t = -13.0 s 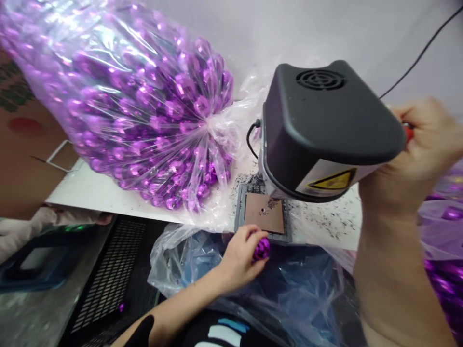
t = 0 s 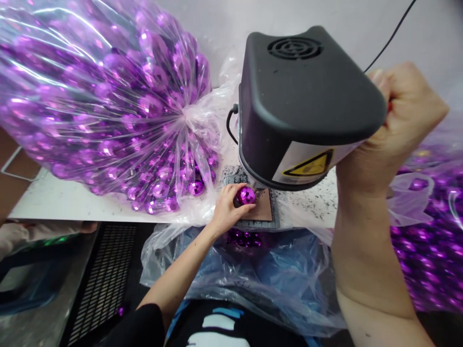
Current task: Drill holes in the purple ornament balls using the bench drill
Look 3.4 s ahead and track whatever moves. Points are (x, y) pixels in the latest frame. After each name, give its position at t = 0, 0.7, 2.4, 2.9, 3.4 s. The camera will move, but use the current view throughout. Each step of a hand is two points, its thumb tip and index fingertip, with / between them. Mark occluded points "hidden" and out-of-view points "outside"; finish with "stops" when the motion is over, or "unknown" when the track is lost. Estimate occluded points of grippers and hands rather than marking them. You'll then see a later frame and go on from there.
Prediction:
red drill feed handle: (389, 106) (390, 106) hidden (329, 210) (324, 214)
left hand: (254, 203)/(248, 186) (264, 204)/(256, 192) stops

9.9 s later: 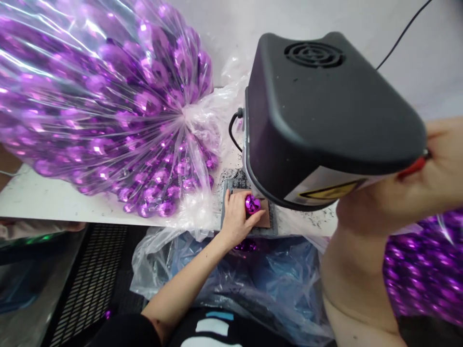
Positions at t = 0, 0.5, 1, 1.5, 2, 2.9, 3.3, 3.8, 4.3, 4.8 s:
red drill feed handle: (363, 203) (412, 127) (409, 124) (405, 121) (402, 119) (401, 123) (401, 123) (392, 124) (396, 123) (405, 133)
purple ornament ball: (252, 204) (241, 253) hidden hidden hidden hidden hidden hidden hidden hidden
purple ornament ball: hidden hidden hidden (194, 183) (224, 208) (234, 205) (238, 202) (245, 201) (252, 204) (253, 203)
left hand: (261, 209)/(254, 196) (247, 261)/(245, 244) (185, 194)/(188, 183) (202, 190)/(195, 172) (230, 218)/(225, 194) (243, 214)/(234, 195) (243, 205)/(239, 191) (252, 206)/(247, 191) (258, 210)/(254, 196) (258, 207)/(254, 196)

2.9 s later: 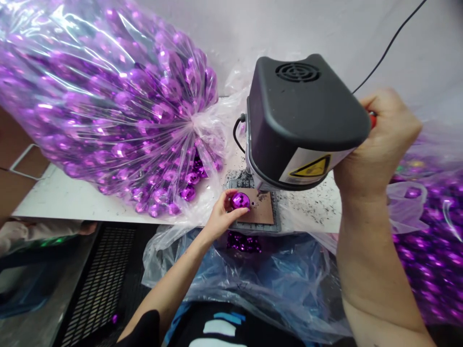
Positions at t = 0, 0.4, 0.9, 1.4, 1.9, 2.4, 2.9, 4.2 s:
red drill feed handle: (372, 120) (372, 121) (365, 122) (368, 121) (375, 128) (367, 199) (342, 223) (308, 217)
purple ornament ball: (239, 201) (242, 199) (249, 198) (256, 201) stops
left hand: (247, 209)/(239, 193) (248, 202)/(243, 189) (256, 203)/(251, 189) (262, 207)/(258, 194) (262, 205)/(257, 194) (262, 206)/(259, 193) (263, 207)/(259, 194) (263, 206)/(259, 199)
right hand: (341, 100)/(344, 124) (340, 100)/(344, 124) (337, 104)/(342, 123) (336, 101)/(341, 123) (344, 110)/(341, 126) (338, 173)/(330, 184) (316, 201)/(309, 200) (298, 205)/(296, 201)

